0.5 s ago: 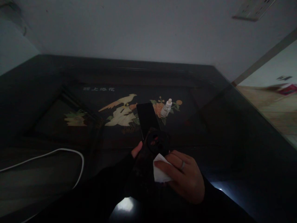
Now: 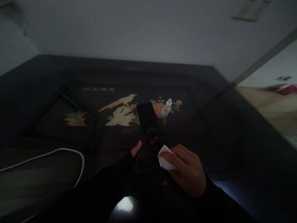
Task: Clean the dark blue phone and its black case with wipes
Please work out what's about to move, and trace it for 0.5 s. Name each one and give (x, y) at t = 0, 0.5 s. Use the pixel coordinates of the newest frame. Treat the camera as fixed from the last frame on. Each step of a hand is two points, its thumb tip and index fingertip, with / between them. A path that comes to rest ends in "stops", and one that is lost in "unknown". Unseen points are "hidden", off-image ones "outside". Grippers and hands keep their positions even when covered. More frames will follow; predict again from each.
white wipe: (166, 159) (176, 150)
left hand: (145, 138)/(157, 138) (142, 138)/(164, 144)
right hand: (171, 160)/(161, 155) (178, 152)/(169, 147)

